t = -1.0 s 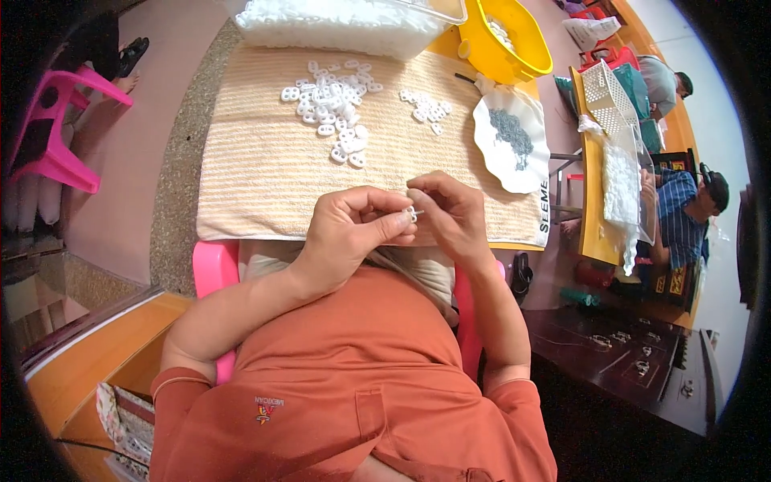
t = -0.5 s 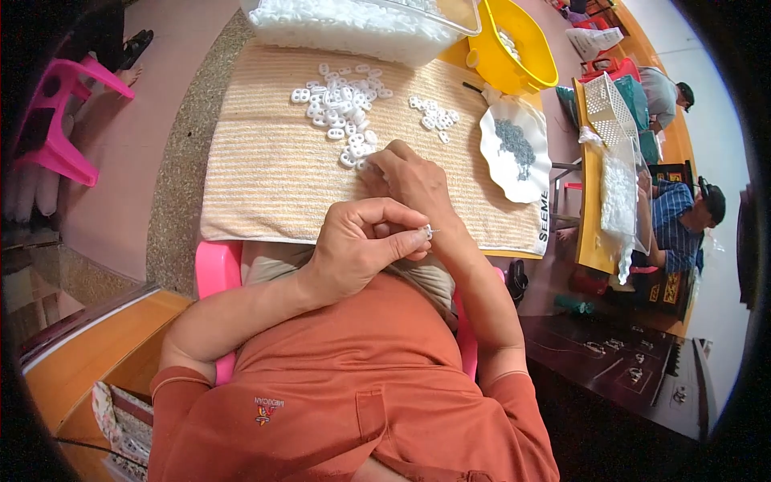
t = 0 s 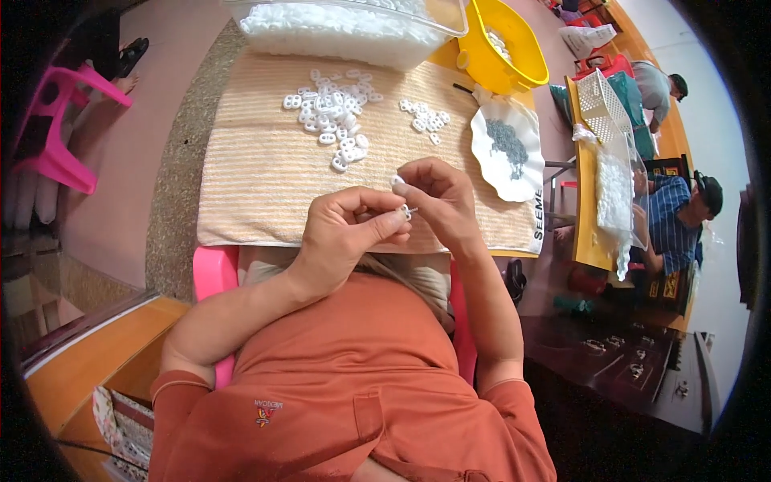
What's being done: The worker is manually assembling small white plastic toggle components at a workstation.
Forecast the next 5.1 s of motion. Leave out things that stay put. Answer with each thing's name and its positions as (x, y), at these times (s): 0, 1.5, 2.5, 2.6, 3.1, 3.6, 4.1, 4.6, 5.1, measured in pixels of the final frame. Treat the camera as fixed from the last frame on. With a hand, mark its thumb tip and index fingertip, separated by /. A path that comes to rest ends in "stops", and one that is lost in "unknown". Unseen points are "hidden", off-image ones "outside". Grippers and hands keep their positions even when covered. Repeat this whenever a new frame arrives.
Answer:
white two-hole toggle housing: (396, 181) (409, 204) (415, 200) (414, 200) (414, 201) (410, 202) (406, 206) stops
right hand: (397, 189)/(398, 181) (410, 214)/(401, 193) (415, 211)/(408, 187) (415, 211)/(407, 187) (414, 211)/(406, 188) (410, 214)/(404, 189) (408, 218)/(400, 194) stops

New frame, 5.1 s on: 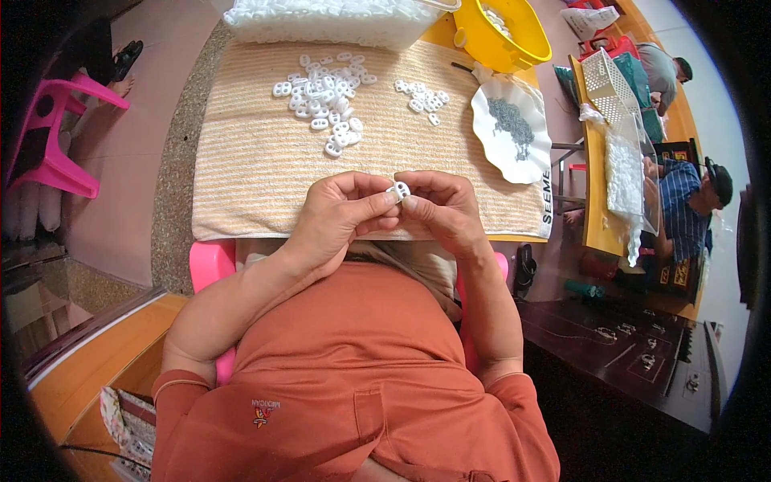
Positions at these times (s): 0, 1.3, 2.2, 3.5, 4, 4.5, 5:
white two-hole toggle housing: (401, 190) (405, 196) (401, 210) (398, 220) (400, 215) (417, 196) (589, 103)
left hand: (388, 196)/(391, 187) (392, 198)/(393, 190) (397, 209)/(384, 202) (391, 221)/(381, 208) (386, 205)/(389, 205) (380, 185)/(393, 192) (391, 196)/(395, 197)
right hand: (408, 200)/(396, 179) (407, 209)/(399, 184) (400, 227)/(394, 197) (395, 241)/(396, 208) (397, 234)/(398, 202) (411, 215)/(420, 185) (574, 105)/(593, 89)

